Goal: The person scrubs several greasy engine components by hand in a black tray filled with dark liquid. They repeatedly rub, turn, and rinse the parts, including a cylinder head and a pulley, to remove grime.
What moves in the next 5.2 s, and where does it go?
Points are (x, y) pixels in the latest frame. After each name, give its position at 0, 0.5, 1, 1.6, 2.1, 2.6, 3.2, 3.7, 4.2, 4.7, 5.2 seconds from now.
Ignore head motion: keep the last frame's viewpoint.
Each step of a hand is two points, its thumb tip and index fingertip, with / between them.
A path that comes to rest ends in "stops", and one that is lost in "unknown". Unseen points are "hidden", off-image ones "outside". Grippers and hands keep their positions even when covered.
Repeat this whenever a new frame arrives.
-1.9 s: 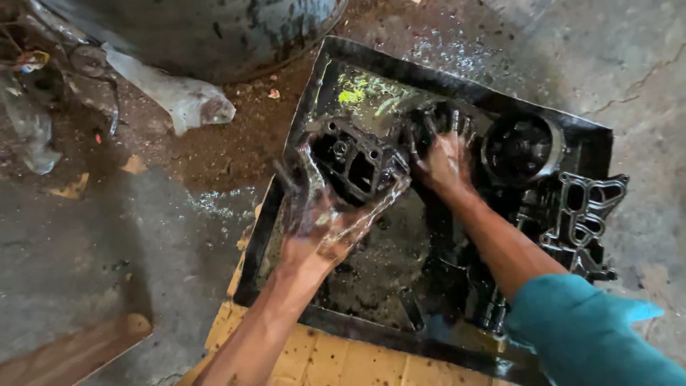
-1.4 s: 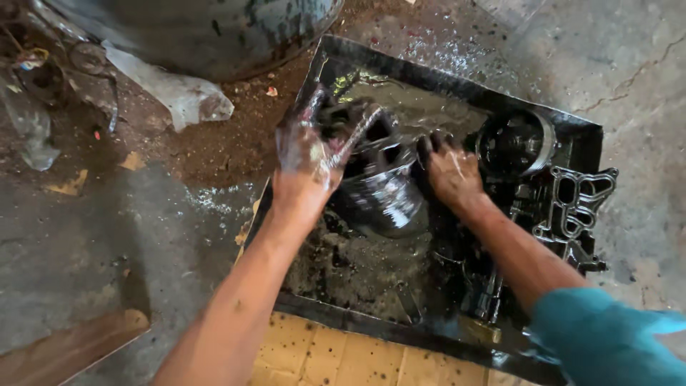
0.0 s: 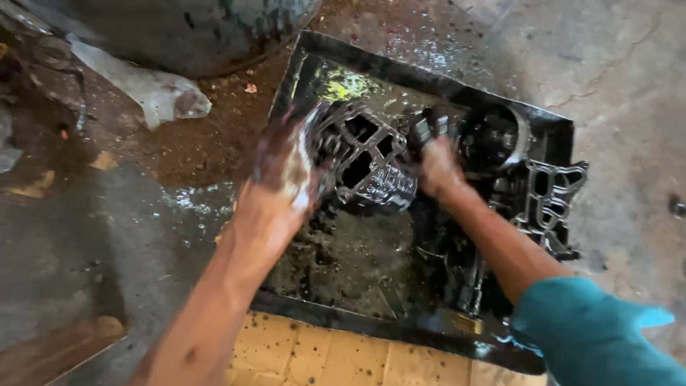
metal oil filter housing with finned cooler: (362, 159) (341, 131) (342, 135) (372, 159) (355, 133) (367, 125) (364, 129) (349, 119) (363, 123) (351, 109) (353, 119)
small oil-soaked black rag: (429, 127) (437, 131) (447, 138) (418, 124) (441, 147) (416, 152) (437, 109) (424, 122) (447, 138) (420, 156) (412, 144)
left hand: (304, 128)/(311, 110) (302, 143)/(277, 101) (315, 145)/(293, 96) (380, 170)/(367, 102) (331, 96)/(341, 54) (346, 114)/(352, 68) (391, 134)/(398, 98) (394, 164)/(387, 126) (362, 98)/(350, 72) (339, 95)/(313, 46) (345, 91)/(327, 51)
right hand: (410, 155)/(416, 126) (383, 140)/(375, 112) (444, 113)/(433, 100) (407, 69)/(406, 55) (434, 147)/(438, 122) (404, 174)/(406, 156) (462, 56)/(428, 70) (409, 56)/(417, 77) (438, 134)/(443, 124) (422, 174)/(408, 141) (388, 115)/(395, 72)

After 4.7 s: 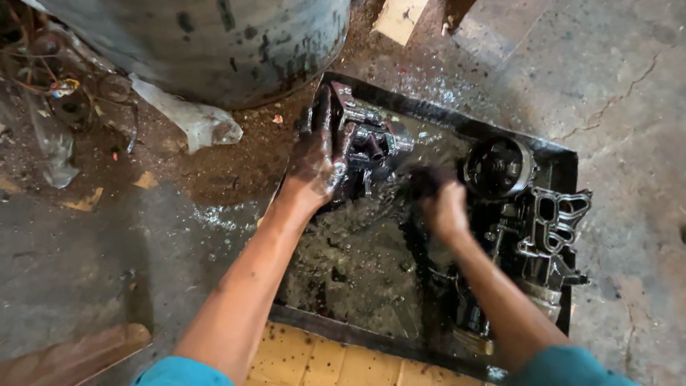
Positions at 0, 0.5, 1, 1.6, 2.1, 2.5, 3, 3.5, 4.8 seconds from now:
metal oil filter housing with finned cooler: (362, 139) (364, 148) (380, 156) (376, 156) (371, 147) (375, 150) (377, 148) (372, 151) (372, 154)
small oil-soaked black rag: (426, 182) (418, 171) (410, 160) (431, 179) (422, 167) (417, 177) (411, 188) (406, 199) (410, 158)
left hand: (352, 127)/(330, 84) (358, 123)/(343, 89) (380, 138)/(356, 101) (367, 131)/(336, 94) (367, 116)/(343, 88) (373, 131)/(341, 92) (365, 126)/(340, 92) (362, 113)/(342, 81) (372, 125)/(352, 96)
right hand: (428, 199)/(415, 168) (396, 145)/(403, 107) (415, 145)/(410, 136) (427, 189)/(432, 160) (428, 178)/(424, 157) (413, 201)/(411, 145) (416, 206)/(412, 165) (404, 213)/(408, 183) (407, 167)/(395, 147)

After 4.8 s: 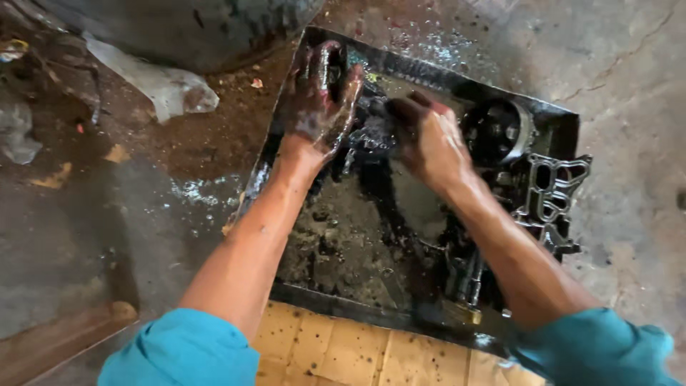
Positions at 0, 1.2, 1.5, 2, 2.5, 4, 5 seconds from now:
small oil-soaked black rag: (401, 120) (401, 126) (422, 139) (406, 165) hidden (399, 113) (388, 122)
left hand: (359, 83)/(336, 49) (356, 78)/(331, 43) (351, 73)/(327, 43) (344, 83)/(336, 37) (353, 78)/(337, 42) (351, 71)/(321, 39) (358, 78)/(332, 44)
right hand: (397, 130)/(384, 107) (402, 123)/(404, 106) (428, 144)/(438, 117) (414, 182)/(412, 143) (396, 134)/(400, 88) (388, 120)/(391, 102) (390, 126)/(387, 94)

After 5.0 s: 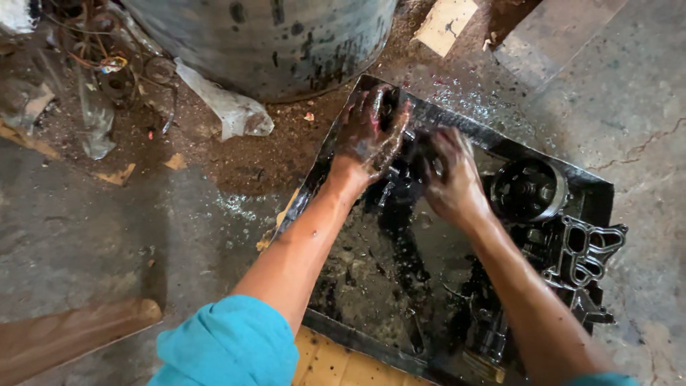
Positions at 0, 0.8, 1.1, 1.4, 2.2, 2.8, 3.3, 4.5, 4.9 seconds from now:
metal oil filter housing with finned cooler: (399, 150) (401, 151) (395, 143) (393, 138) (384, 172) (384, 160) (385, 162) (396, 176) (394, 179)
small oil-soaked black rag: (431, 159) (456, 193) (445, 201) (437, 199) (413, 193) (415, 171) (417, 169) (444, 200) (425, 187)
left hand: (408, 116)/(388, 85) (403, 104)/(379, 83) (397, 85)/(365, 68) (393, 93)/(340, 89) (378, 156)/(344, 176) (381, 156)/(313, 181) (380, 158)/(313, 184) (379, 193)/(368, 134) (379, 203)/(364, 146)
right hand: (432, 162)/(432, 133) (446, 209)/(454, 184) (428, 213)/(438, 177) (408, 200)/(419, 150) (432, 210)/(406, 169) (420, 188)/(400, 161) (419, 184)/(406, 162) (453, 216)/(450, 185) (404, 227)/(411, 187)

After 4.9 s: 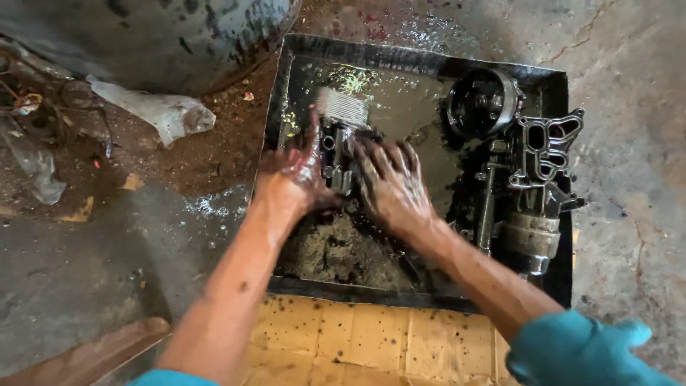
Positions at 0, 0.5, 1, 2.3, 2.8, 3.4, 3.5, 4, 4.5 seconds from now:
metal oil filter housing with finned cooler: (338, 148) (338, 144) (333, 149) (327, 131) (335, 127) (330, 125) (325, 122) stops
small oil-soaked black rag: (367, 148) (373, 137) (371, 144) (413, 113) (389, 99) (395, 127) (356, 103) (339, 100) (344, 114)
left hand: (329, 176)/(300, 122) (345, 184)/(315, 138) (344, 194)/(305, 138) (350, 184)/(289, 124) (360, 143)/(284, 105) (358, 182)/(289, 108) (358, 183)/(289, 108) (357, 183)/(287, 106) (358, 175)/(286, 104)
right hand: (357, 193)/(353, 152) (378, 172)/(373, 134) (379, 179)/(370, 145) (407, 111)/(411, 103) (389, 142)/(388, 98) (396, 133)/(393, 111) (363, 126)/(354, 94) (343, 138)/(336, 103) (355, 159)/(337, 132)

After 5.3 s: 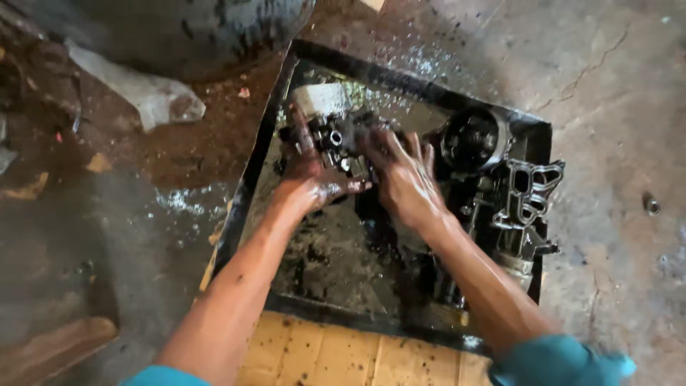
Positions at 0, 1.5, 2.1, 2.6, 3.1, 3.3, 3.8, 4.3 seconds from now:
metal oil filter housing with finned cooler: (334, 134) (360, 136) (368, 134) (377, 136) (370, 135) (367, 134) (364, 143) (362, 145)
small oil-soaked black rag: (367, 139) (384, 134) (402, 172) (414, 157) (405, 165) (387, 181) (403, 157) (400, 180)
left hand: (371, 183)/(305, 105) (374, 164)/(356, 113) (391, 178)/(355, 111) (391, 156)/(360, 113) (382, 152)/(354, 113) (379, 153)/(356, 109) (381, 190)/(359, 111) (381, 205)/(382, 130)
right hand: (393, 180)/(363, 138) (406, 157)/(401, 139) (404, 180)/(404, 161) (416, 178)/(423, 151) (407, 177)/(415, 154) (390, 199)/(396, 182) (407, 167)/(413, 145) (399, 192)/(403, 171)

